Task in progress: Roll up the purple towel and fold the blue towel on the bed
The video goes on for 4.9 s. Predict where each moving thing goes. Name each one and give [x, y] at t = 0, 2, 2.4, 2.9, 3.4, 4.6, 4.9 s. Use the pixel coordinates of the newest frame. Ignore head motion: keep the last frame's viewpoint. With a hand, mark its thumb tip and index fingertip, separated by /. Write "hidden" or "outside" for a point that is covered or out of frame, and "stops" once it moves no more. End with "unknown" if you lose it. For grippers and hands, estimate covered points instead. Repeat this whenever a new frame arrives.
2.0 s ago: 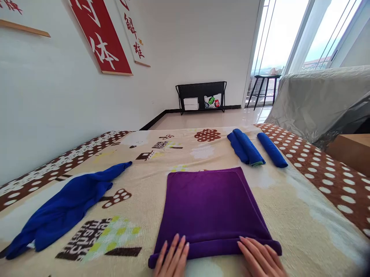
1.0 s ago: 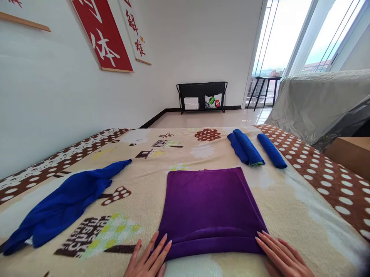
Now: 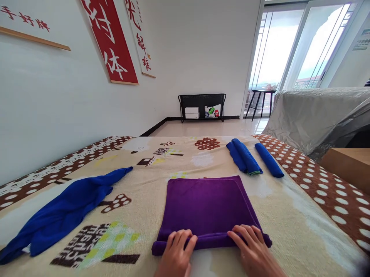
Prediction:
left hand: [179, 256]/[194, 237] [205, 252]/[212, 242] [173, 248]/[182, 231] [175, 245]/[181, 224] [159, 250]/[160, 250] [163, 257]/[181, 244] [165, 247]/[180, 238]
right hand: [245, 245]/[230, 233] [235, 254]/[222, 235] [247, 242]/[243, 223] [250, 240]/[244, 217] [263, 240]/[258, 233] [258, 247]/[246, 235] [258, 234]/[246, 232]

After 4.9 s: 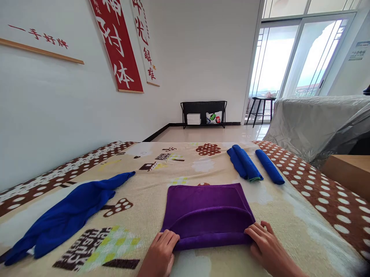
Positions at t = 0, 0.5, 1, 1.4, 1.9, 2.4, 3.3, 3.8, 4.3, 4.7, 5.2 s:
purple towel: [208, 216] [207, 222] [209, 222] [208, 223] [208, 225] [206, 222] [206, 220] [206, 220] [207, 219] [206, 225] [207, 223]
left hand: [166, 252]/[180, 243] [200, 251]/[209, 234] [159, 244]/[166, 227] [171, 197]/[171, 193] [175, 194]/[174, 191] [173, 189]/[170, 190] [175, 189]/[177, 184] [165, 196]/[167, 188] [155, 258]/[173, 237] [158, 251]/[169, 246] [187, 245]/[198, 228]
right hand: [258, 241]/[246, 239] [226, 257]/[218, 236] [256, 237]/[249, 221] [236, 195]/[238, 194] [235, 193]/[239, 194] [234, 189]/[238, 189] [227, 191]/[226, 186] [242, 203]/[237, 192] [262, 250]/[241, 232] [253, 242]/[245, 241] [220, 253]/[214, 230]

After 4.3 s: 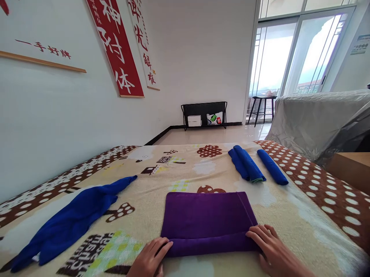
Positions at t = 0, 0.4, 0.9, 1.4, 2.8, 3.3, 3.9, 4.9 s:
left hand: [156, 265]/[175, 243] [160, 257]/[170, 252] [189, 251]/[199, 232] [205, 252]/[211, 231] [163, 255]/[179, 234] [177, 244]/[188, 227] [172, 231]/[173, 218] [168, 253]/[180, 234]
right hand: [266, 255]/[244, 236] [257, 246]/[248, 245] [222, 259]/[215, 235] [212, 253]/[206, 235] [255, 237]/[239, 226] [236, 237]/[223, 224] [236, 226]/[234, 212] [252, 236]/[240, 223]

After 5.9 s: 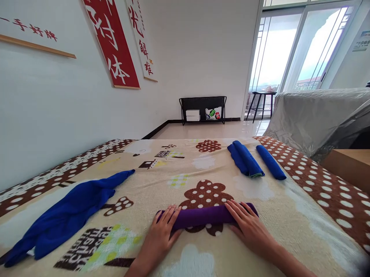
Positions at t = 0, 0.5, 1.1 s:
purple towel: [205, 216] [205, 213] [208, 206]
left hand: [180, 227]/[183, 208] [171, 229]/[177, 207] [173, 221]/[176, 211]
right hand: [232, 225]/[225, 205] [239, 216]/[233, 202] [245, 202]/[242, 195]

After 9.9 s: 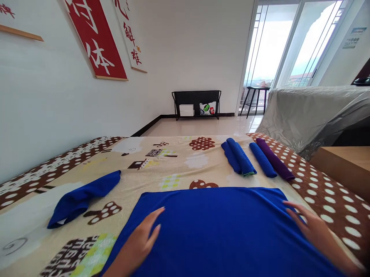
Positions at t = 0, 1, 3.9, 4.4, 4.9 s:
blue towel: [214, 239] [214, 233] [217, 239] [227, 239] [247, 207]
left hand: [174, 221]/[179, 206] [173, 203]/[174, 189] [216, 188]/[213, 187] [214, 171]/[211, 173] [155, 135]/[146, 134]
right hand: [267, 208]/[264, 199] [251, 196]/[249, 185] unknown

